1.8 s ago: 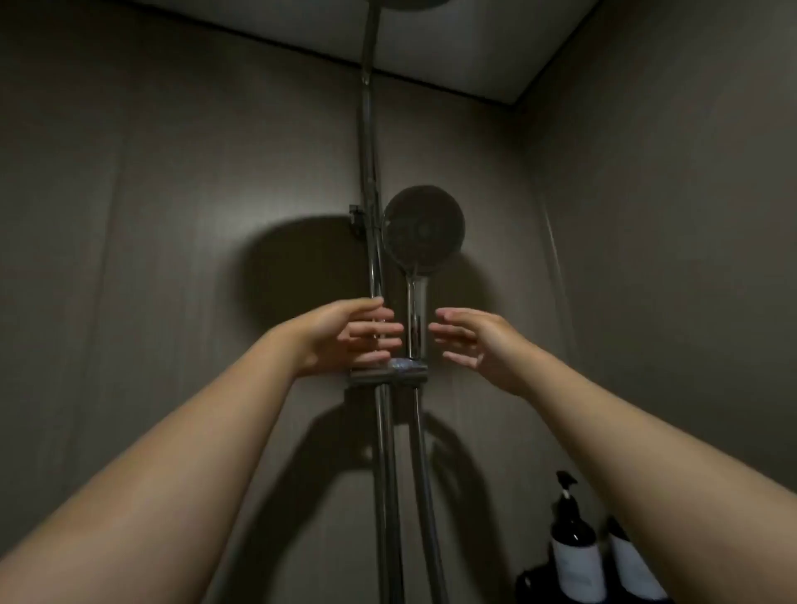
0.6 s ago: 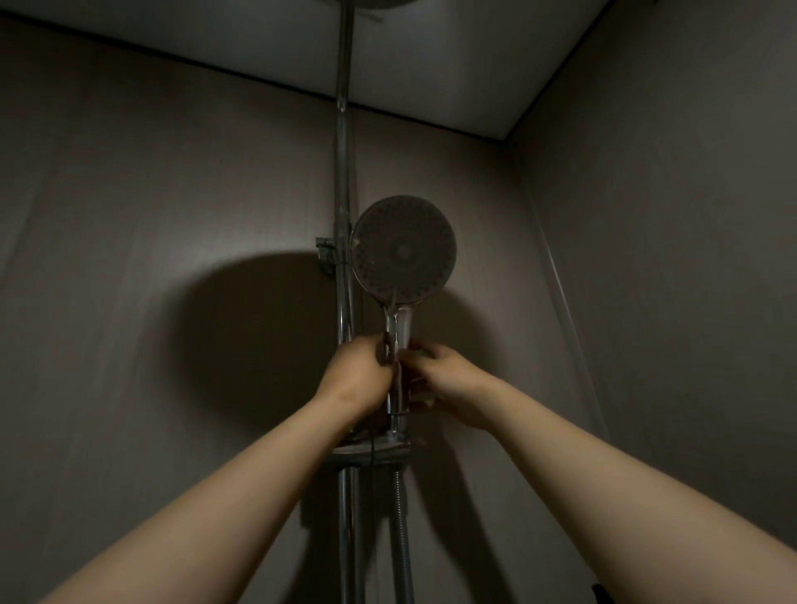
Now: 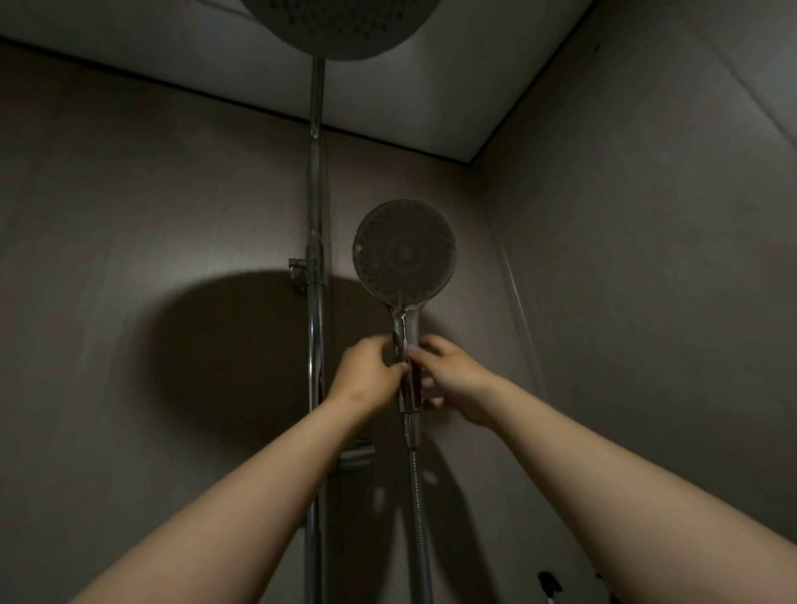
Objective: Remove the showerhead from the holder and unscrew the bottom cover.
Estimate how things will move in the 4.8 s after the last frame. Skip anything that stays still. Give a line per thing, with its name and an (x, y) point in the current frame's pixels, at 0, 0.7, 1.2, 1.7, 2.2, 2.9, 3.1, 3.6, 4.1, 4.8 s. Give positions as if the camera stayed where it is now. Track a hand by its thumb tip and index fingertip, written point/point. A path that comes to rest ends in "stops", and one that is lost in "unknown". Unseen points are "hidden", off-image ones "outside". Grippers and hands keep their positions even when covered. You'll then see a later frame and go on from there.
chrome handheld showerhead: (403, 280) (493, 443) outside hidden hidden hidden hidden hidden hidden hidden
flexible metal shower hose: (420, 529) outside hidden hidden hidden hidden hidden hidden hidden hidden
left hand: (405, 362)/(402, 336) (501, 585)/(481, 510) unknown
right hand: (405, 344)/(403, 352) (500, 550)/(490, 546) unknown

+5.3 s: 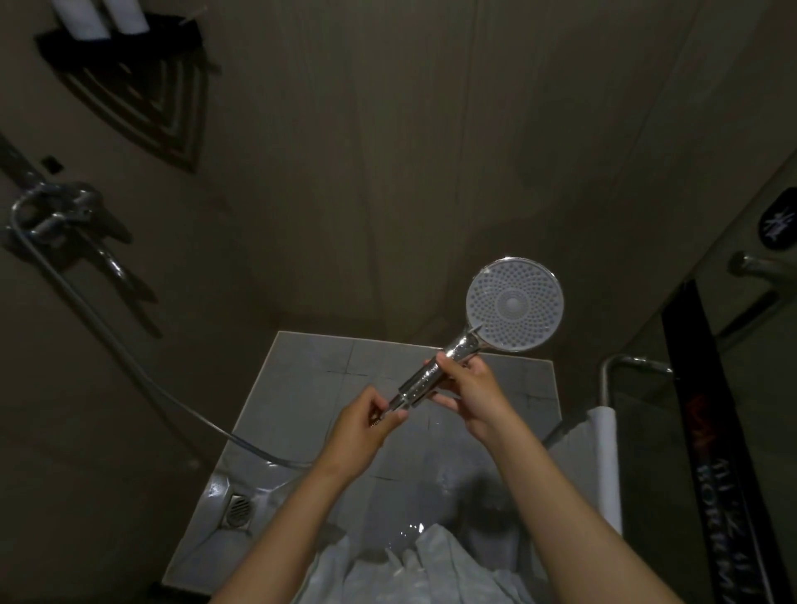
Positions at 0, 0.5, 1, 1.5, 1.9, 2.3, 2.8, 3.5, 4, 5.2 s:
chrome handheld showerhead: (494, 323) (499, 326) (501, 325) (505, 325) (505, 322) (505, 325) (504, 323) (504, 321) (509, 320) (564, 308)
flexible metal shower hose: (168, 397) (183, 374) (171, 396) (180, 381) (176, 384) (166, 393) (181, 379) (175, 387) (177, 381) (173, 387)
left hand: (403, 411)/(386, 416) (412, 419)/(400, 420) (403, 410)/(396, 427) (414, 422)/(396, 414) (402, 404)/(399, 424) (407, 413)/(392, 410) (404, 408)/(401, 402) (390, 391)/(401, 421) (404, 401)/(398, 418) (343, 386)/(358, 414)
right hand: (436, 354)/(438, 355) (440, 359)/(442, 358) (443, 358)/(445, 356) (446, 355)/(446, 354) (446, 354)/(448, 354) (446, 355)/(446, 355) (444, 354)/(446, 355) (446, 352)/(447, 352) (449, 351)/(450, 351) (495, 332)/(499, 328)

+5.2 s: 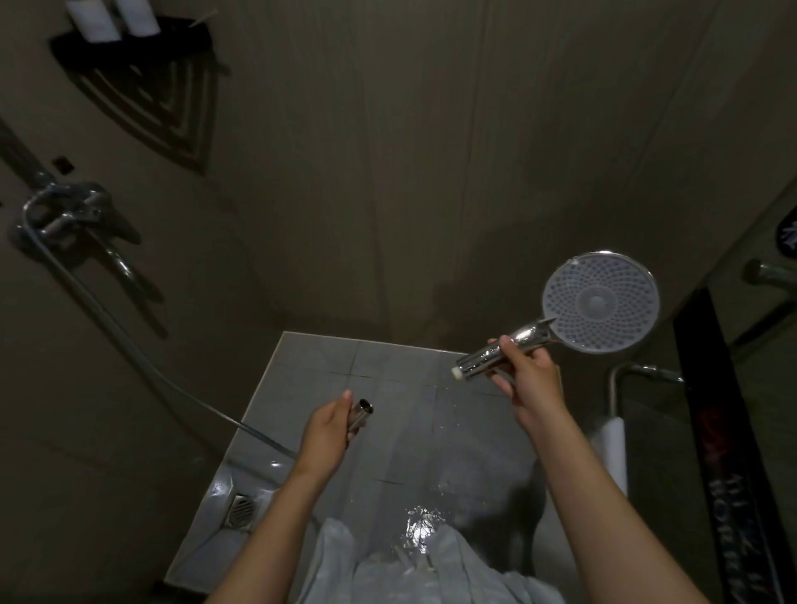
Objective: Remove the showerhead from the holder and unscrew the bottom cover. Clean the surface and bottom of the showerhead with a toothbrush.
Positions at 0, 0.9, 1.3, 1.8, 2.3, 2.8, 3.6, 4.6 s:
chrome handheld showerhead: (573, 315) (526, 272) (482, 248) (432, 231) (416, 201) (397, 186) (316, 159) (131, 69)
flexible metal shower hose: (177, 390) (172, 381) (171, 377) (183, 363) (176, 381) (182, 362) (163, 340) (82, 252)
left hand: (347, 390)/(361, 419) (373, 356)/(375, 397) (421, 365)/(409, 339) (432, 334)/(422, 313) (436, 308)/(430, 280) (428, 288)/(413, 272) (353, 243)/(336, 234) (187, 139)/(168, 131)
right hand: (501, 338)/(505, 334) (475, 317)/(482, 315) (443, 309)/(449, 311) (412, 303)/(413, 286) (409, 277)/(411, 271) (419, 281)/(417, 258) (366, 239)/(367, 227) (190, 133)/(185, 122)

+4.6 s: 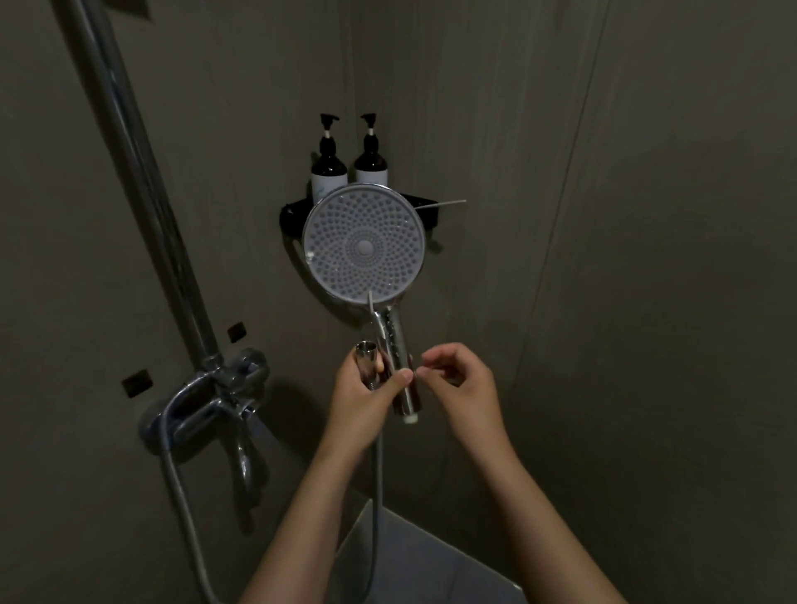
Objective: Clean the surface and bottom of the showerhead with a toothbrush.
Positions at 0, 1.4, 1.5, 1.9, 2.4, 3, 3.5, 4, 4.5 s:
chrome handheld showerhead: (372, 278) (396, 137) (402, 140) (420, 237) (614, 465) hidden hidden hidden hidden
flexible metal shower hose: (205, 583) (421, 289) (427, 304) (307, 509) outside hidden hidden hidden hidden
white toothbrush with dark bristles: (432, 205) (453, 197) (458, 204) (512, 304) outside hidden hidden hidden hidden
left hand: (408, 374)/(389, 363) (430, 207)/(416, 204) (435, 216)/(419, 212) (461, 338)/(449, 316) outside unknown
right hand: (419, 372)/(422, 363) (466, 200)/(462, 200) (470, 209)/(467, 208) (533, 308)/(524, 305) outside unknown

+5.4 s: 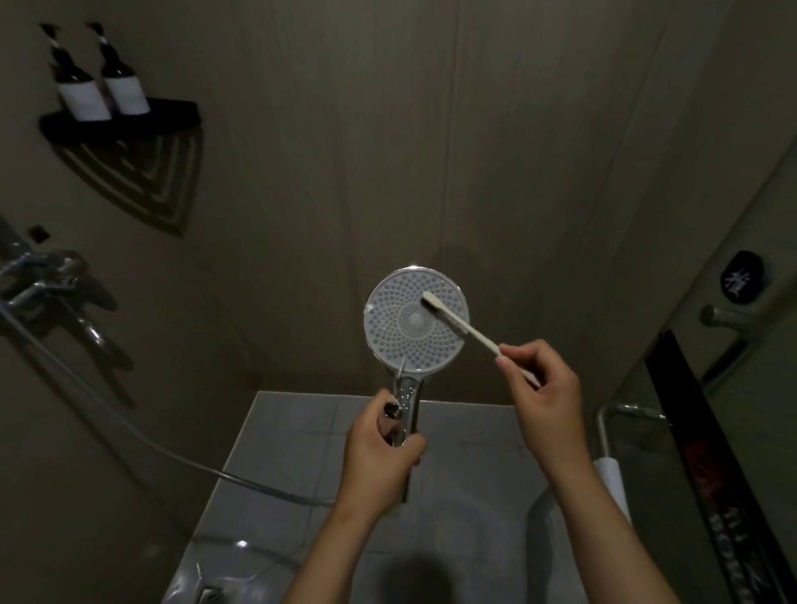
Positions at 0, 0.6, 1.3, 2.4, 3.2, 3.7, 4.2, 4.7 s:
chrome handheld showerhead: (412, 347) (430, 339) (430, 343) (467, 328) (471, 337) (462, 342) (454, 342) (435, 341)
flexible metal shower hose: (193, 463) (212, 473) (219, 460) (243, 464) (246, 463) (238, 465) (230, 476) (227, 468)
white toothbrush with dark bristles: (479, 338) (491, 339) (495, 351) (547, 341) (532, 356) (554, 362) (512, 363) (519, 370)
left hand: (420, 438)/(413, 428) (437, 427)/(432, 417) (441, 432)/(435, 423) (468, 420)/(466, 410) (472, 424)/(466, 416) (466, 428)/(464, 418) (463, 430)/(460, 420) (445, 429)/(436, 425)
right hand: (497, 358)/(498, 360) (504, 359)/(502, 349) (510, 374)/(510, 370) (563, 364)/(565, 370) (550, 379)/(554, 388) (570, 385)/(573, 395) (526, 390)/(532, 398) (538, 395)/(542, 405)

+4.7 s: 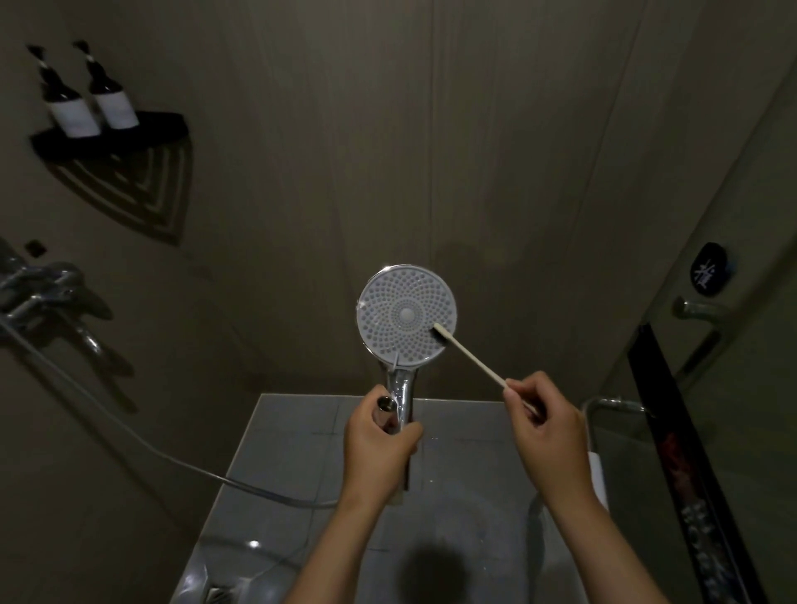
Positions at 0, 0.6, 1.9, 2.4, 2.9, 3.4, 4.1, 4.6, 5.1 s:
chrome handheld showerhead: (403, 342) (405, 343) (385, 344) (392, 347) (360, 347) (380, 358) (389, 367) (393, 361) (405, 355)
flexible metal shower hose: (197, 469) (196, 481) (181, 474) (176, 482) (170, 483) (165, 495) (165, 508) (171, 496) (177, 488)
white toothbrush with dark bristles: (486, 369) (473, 366) (463, 384) (462, 372) (441, 405) (435, 399) (423, 412) (432, 382) (450, 365)
left hand: (415, 428)/(402, 424) (419, 429)/(412, 422) (399, 424)/(390, 422) (406, 431)/(400, 422) (380, 427)/(373, 423) (394, 443)/(392, 437) (399, 457)/(392, 448) (400, 448)/(397, 440) (411, 442)/(409, 434)
right hand: (505, 393)/(507, 403) (490, 391)/(491, 399) (482, 409)/(480, 413) (479, 395)/(476, 392) (462, 422)/(464, 430) (455, 420)/(458, 432) (442, 434)/(445, 445) (448, 408)/(442, 401) (463, 393)/(458, 389)

